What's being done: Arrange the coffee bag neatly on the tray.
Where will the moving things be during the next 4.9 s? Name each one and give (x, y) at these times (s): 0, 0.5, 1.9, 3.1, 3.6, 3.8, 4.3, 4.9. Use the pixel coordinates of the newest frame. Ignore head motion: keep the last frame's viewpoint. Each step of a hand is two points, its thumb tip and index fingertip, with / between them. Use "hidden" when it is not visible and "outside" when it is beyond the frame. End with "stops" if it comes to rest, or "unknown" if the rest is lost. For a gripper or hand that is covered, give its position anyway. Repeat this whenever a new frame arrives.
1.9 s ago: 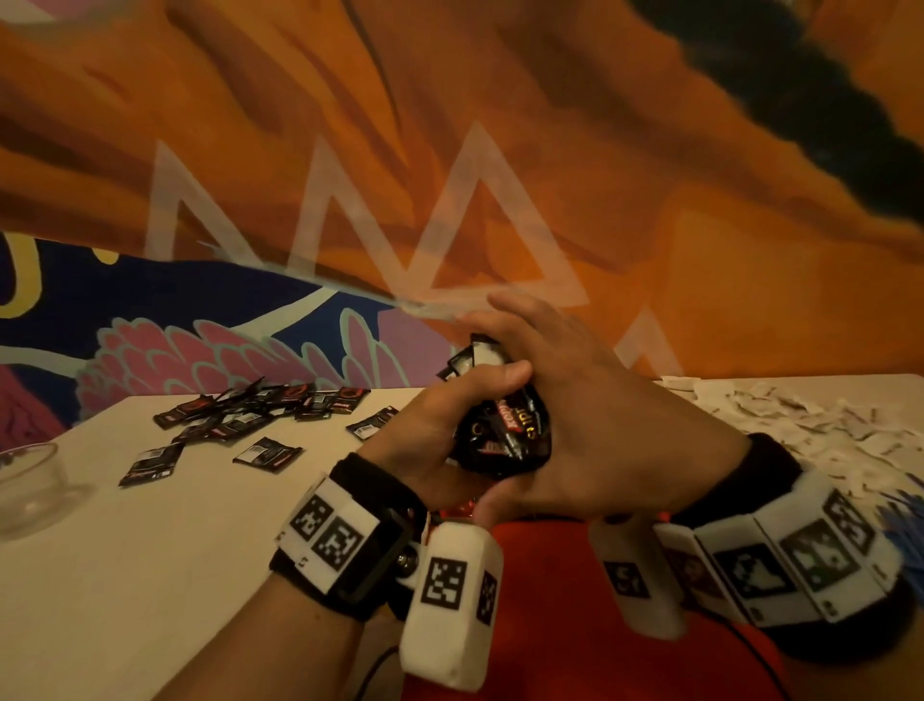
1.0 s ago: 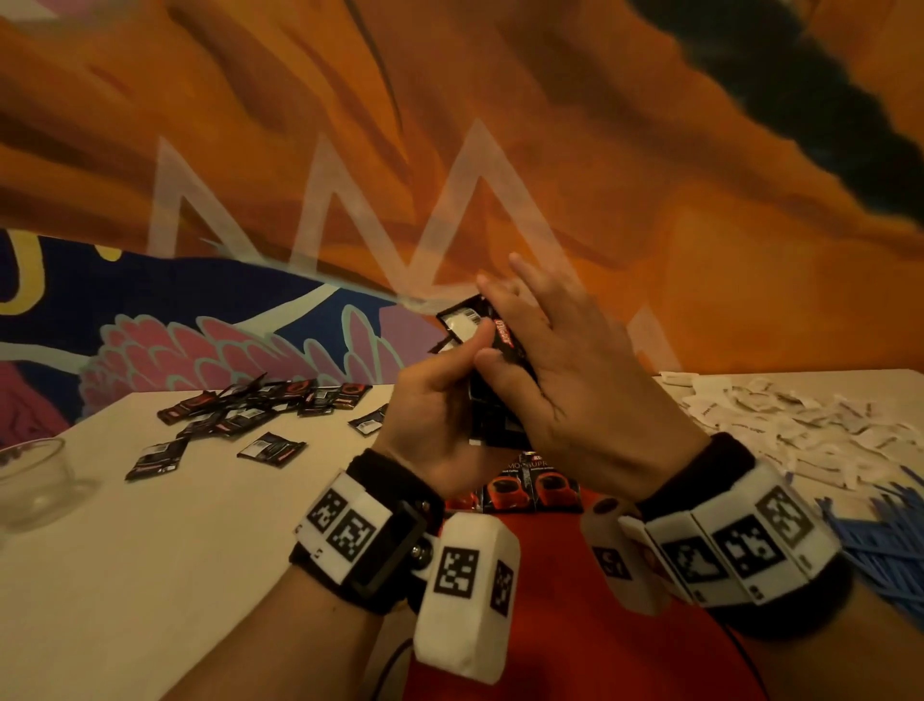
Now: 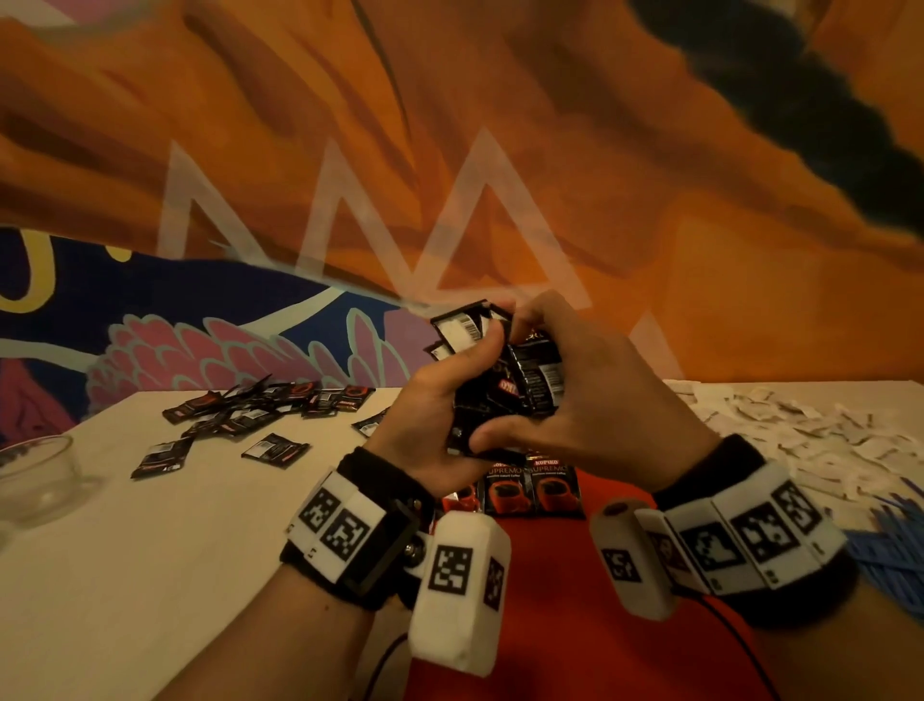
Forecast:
bunch of black coffee sachets: (498, 376) (500, 396) (535, 369) (470, 383) (448, 377) (461, 370) (438, 366) (339, 349)
black coffee sachet: hidden hidden hidden (500, 365) (550, 346) (535, 352) (498, 366) (468, 484)
left hand: (498, 332)/(539, 329) (468, 302)/(546, 332) (521, 340)/(555, 342) (500, 368)/(527, 360) (486, 340)/(481, 323) (511, 335)/(498, 326) (472, 335)/(468, 306) (359, 289)/(353, 304)
right hand: (466, 448)/(505, 342) (477, 514)/(491, 362) (484, 440)/(483, 312) (487, 371)/(515, 297) (552, 332)/(566, 331) (500, 377)/(491, 349) (505, 378)/(505, 370) (481, 491)/(495, 497)

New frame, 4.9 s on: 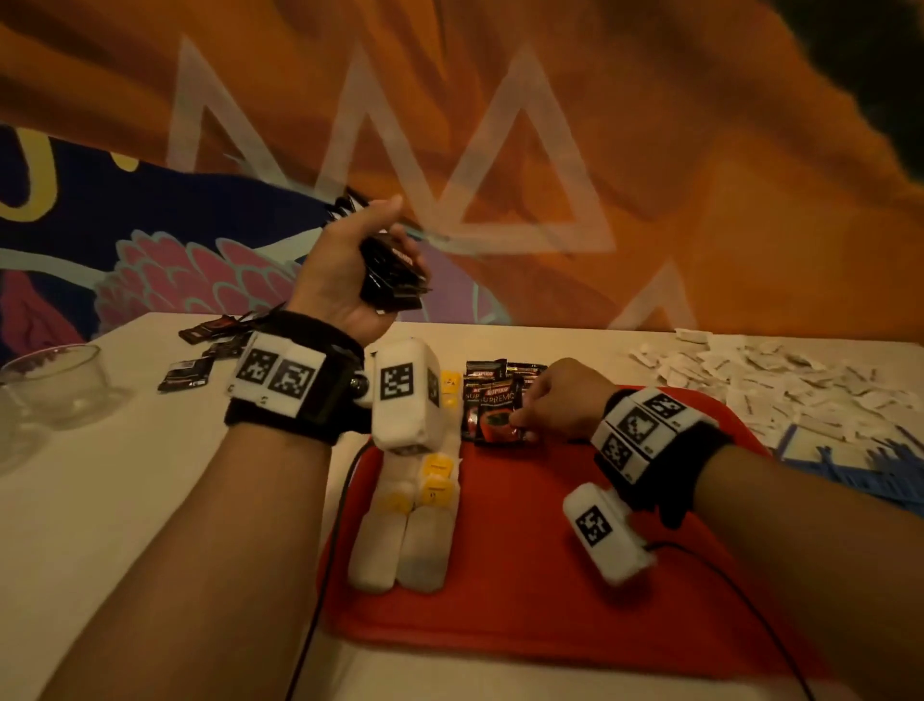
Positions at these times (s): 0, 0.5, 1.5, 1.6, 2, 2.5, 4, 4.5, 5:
bunch of black coffee sachets: (383, 264) (395, 268) (484, 328) (481, 323) (473, 322) (479, 336) (435, 316) (476, 324) (477, 333)
black coffee sachet: hidden hidden (531, 292) (538, 284) (528, 304) (538, 310) (531, 422) stops
black coffee sachet: hidden hidden hidden hidden hidden hidden hidden (488, 294) (546, 283)
left hand: (407, 202)/(397, 220) (413, 211)/(413, 217) (524, 304)/(527, 284) (515, 280)/(521, 275) (521, 285)/(522, 292) (527, 274)/(522, 303) (469, 266)/(457, 266) (499, 296)/(518, 300) (513, 245)/(515, 284)
right hand: (508, 416)/(520, 422) (487, 424)/(512, 417) (534, 310)/(546, 300) (545, 299)/(560, 285) (565, 300)/(547, 285) (545, 322)/(533, 312) (539, 422)/(556, 416) (524, 307)/(540, 310) (539, 309)/(550, 294)

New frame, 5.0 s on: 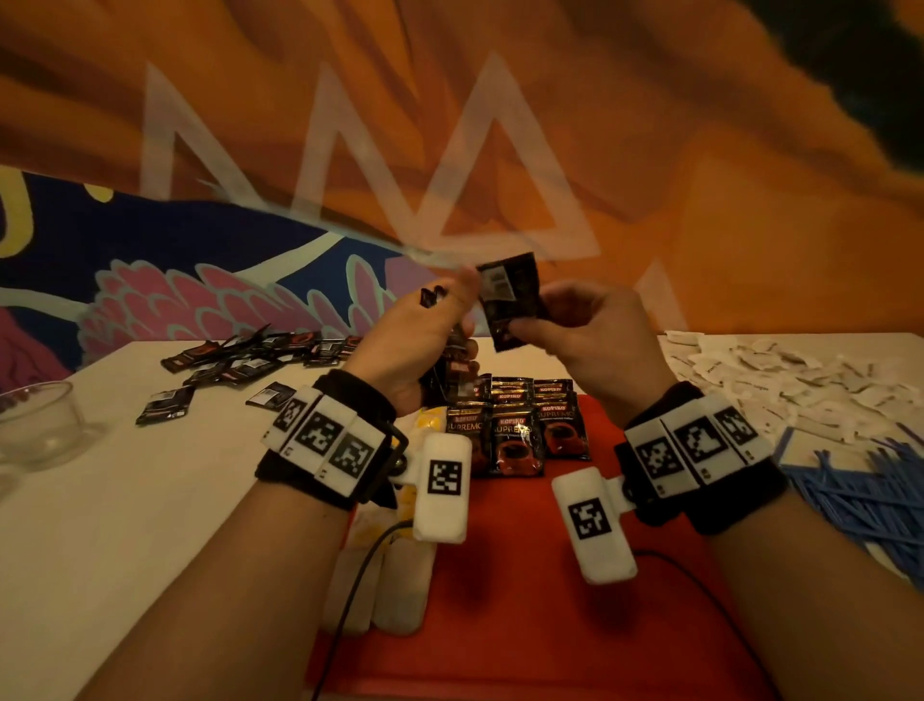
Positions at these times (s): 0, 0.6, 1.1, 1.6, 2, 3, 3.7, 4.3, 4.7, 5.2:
bunch of black coffee sachets: (449, 354) (448, 350) (452, 357) (416, 340) (414, 341) (442, 344) (452, 351) (458, 352) (442, 348) (443, 350)
black coffee sachet: (513, 301) (505, 316) (504, 327) (571, 425) (567, 440) stops
black coffee sachet: hidden hidden hidden hidden hidden hidden (514, 281) (514, 308) (536, 312) (493, 322)
left hand: (479, 262)/(487, 300) (495, 292)/(497, 292) (487, 273)/(487, 318) (443, 262)/(451, 285) (441, 258)/(452, 282) (454, 325)/(475, 285) (466, 253)/(482, 304) (497, 290)/(487, 290) (520, 281)/(511, 284) (486, 264)/(489, 303)
right hand: (512, 325)/(522, 309) (497, 329)/(500, 313) (513, 333)/(501, 326) (589, 432)/(600, 439) (583, 444)/(593, 444) (554, 379)/(567, 367) (521, 310)/(524, 287) (505, 323)/(505, 297) (528, 323)/(511, 299) (502, 336)/(506, 326)

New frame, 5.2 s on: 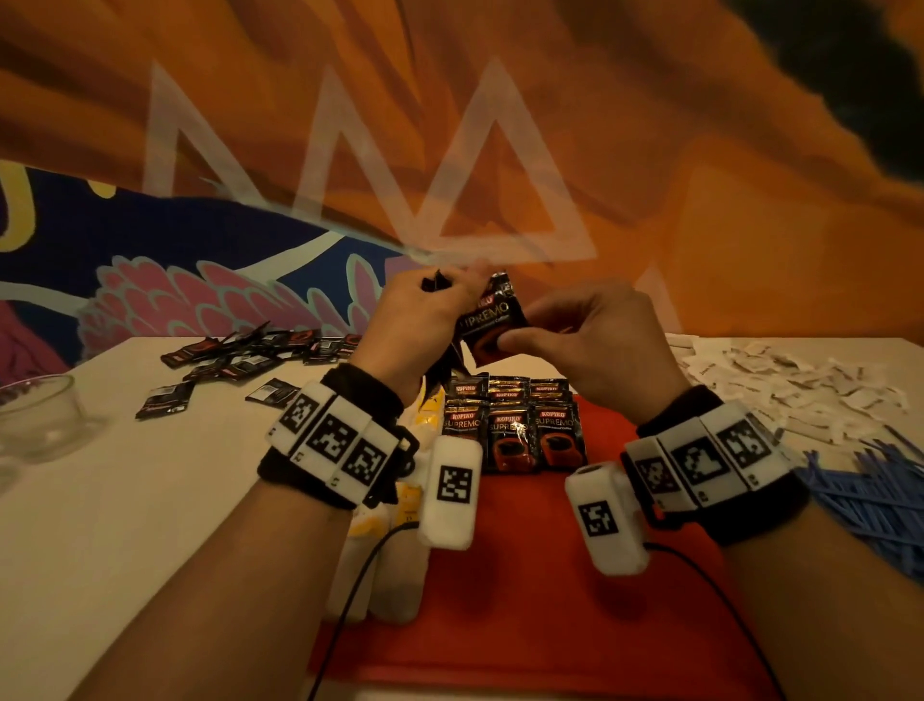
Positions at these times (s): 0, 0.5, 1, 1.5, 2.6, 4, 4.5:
bunch of black coffee sachets: (442, 347) (385, 335) (345, 310) (359, 318) (430, 360) (399, 338) (396, 337)
black coffee sachet: (491, 319) (469, 382) (463, 447) (462, 454) stops
black coffee sachet: hidden hidden hidden hidden (505, 277) (527, 439) (510, 455)
left hand: (484, 264)/(487, 302) (411, 237)/(419, 272) (349, 225)/(354, 235) (377, 239)/(369, 249) (476, 246)/(468, 295) (405, 253)/(423, 260) (404, 252)/(421, 259)
right hand: (499, 335)/(503, 324) (481, 397)/(495, 393) (468, 457)/(482, 464) (468, 455)/(490, 459) (512, 303)/(507, 281) (546, 443)/(553, 444) (526, 455)/(536, 455)

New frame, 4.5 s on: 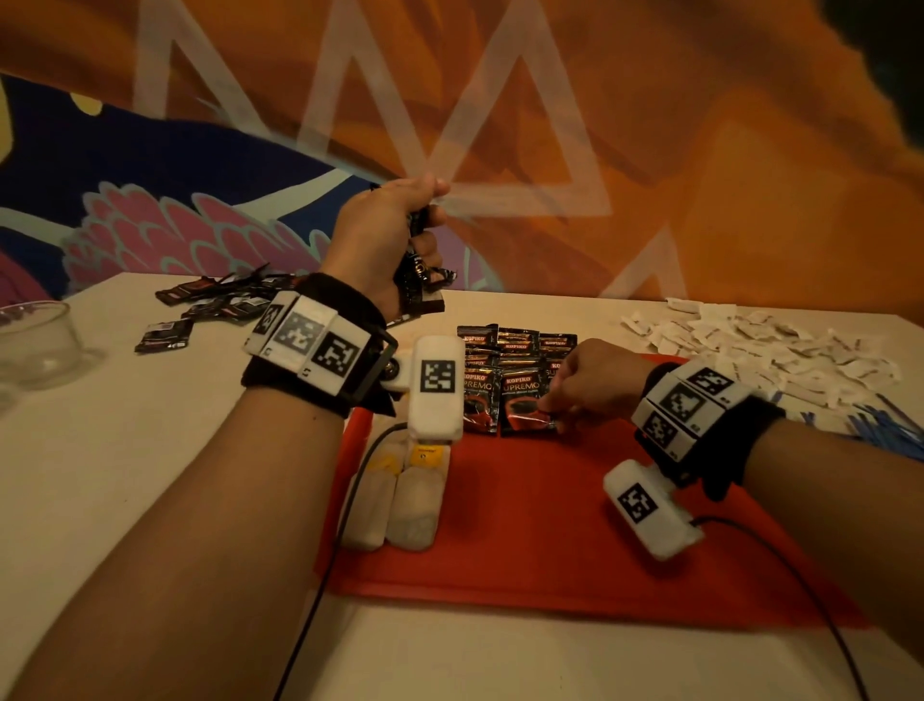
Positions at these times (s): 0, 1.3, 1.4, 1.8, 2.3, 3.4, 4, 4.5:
bunch of black coffee sachets: (417, 275) (466, 290) (467, 294) (440, 292) (467, 291) (482, 228) (449, 280) (448, 285)
black coffee sachet: hidden (499, 242) (504, 244) (541, 225) (541, 247) (547, 266) (584, 400) (575, 401)
left hand: (430, 183)/(448, 192) (489, 245)/(494, 190) (494, 242)/(497, 190) (459, 177)/(491, 257) (519, 235)/(520, 219) (531, 203)/(534, 159) (473, 191)/(484, 191) (471, 195)/(476, 196)
right hand: (538, 402)/(547, 403) (537, 263)/(522, 273) (537, 242)/(524, 267) (553, 244)/(555, 229) (528, 269)/(531, 243) (546, 293)/(546, 290) (605, 417)/(609, 420) (598, 420)/(603, 418)

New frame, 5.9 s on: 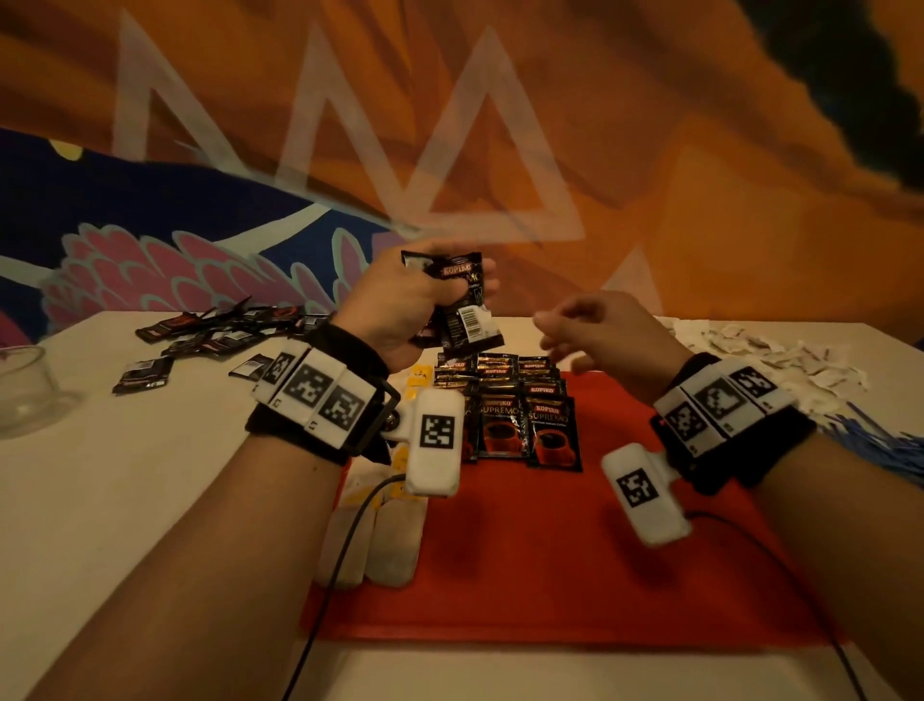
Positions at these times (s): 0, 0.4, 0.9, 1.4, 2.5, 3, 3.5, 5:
bunch of black coffee sachets: (437, 301) (428, 278) (393, 249) (434, 255) (338, 263) (344, 266) (408, 275) hidden
black coffee sachet: (466, 305) (469, 285) (518, 244) (488, 273) (462, 442) (459, 450) (466, 452) (466, 452)
black coffee sachet: hidden hidden hidden hidden hidden hidden (411, 261) (501, 283)
left hand: (460, 294)/(479, 249) (471, 254)/(474, 225) (442, 202)/(439, 245) (480, 248)/(488, 237) (348, 190)/(352, 193) (355, 198)/(363, 200) (395, 244)/(428, 224) (469, 246)/(476, 275)
right hand: (535, 315)/(542, 327) (479, 305)/(491, 296) (525, 261)/(534, 257) (490, 275)/(494, 258) (472, 451)/(485, 454) (465, 446)/(480, 441) (470, 336)/(481, 347) (492, 290)/(496, 278)

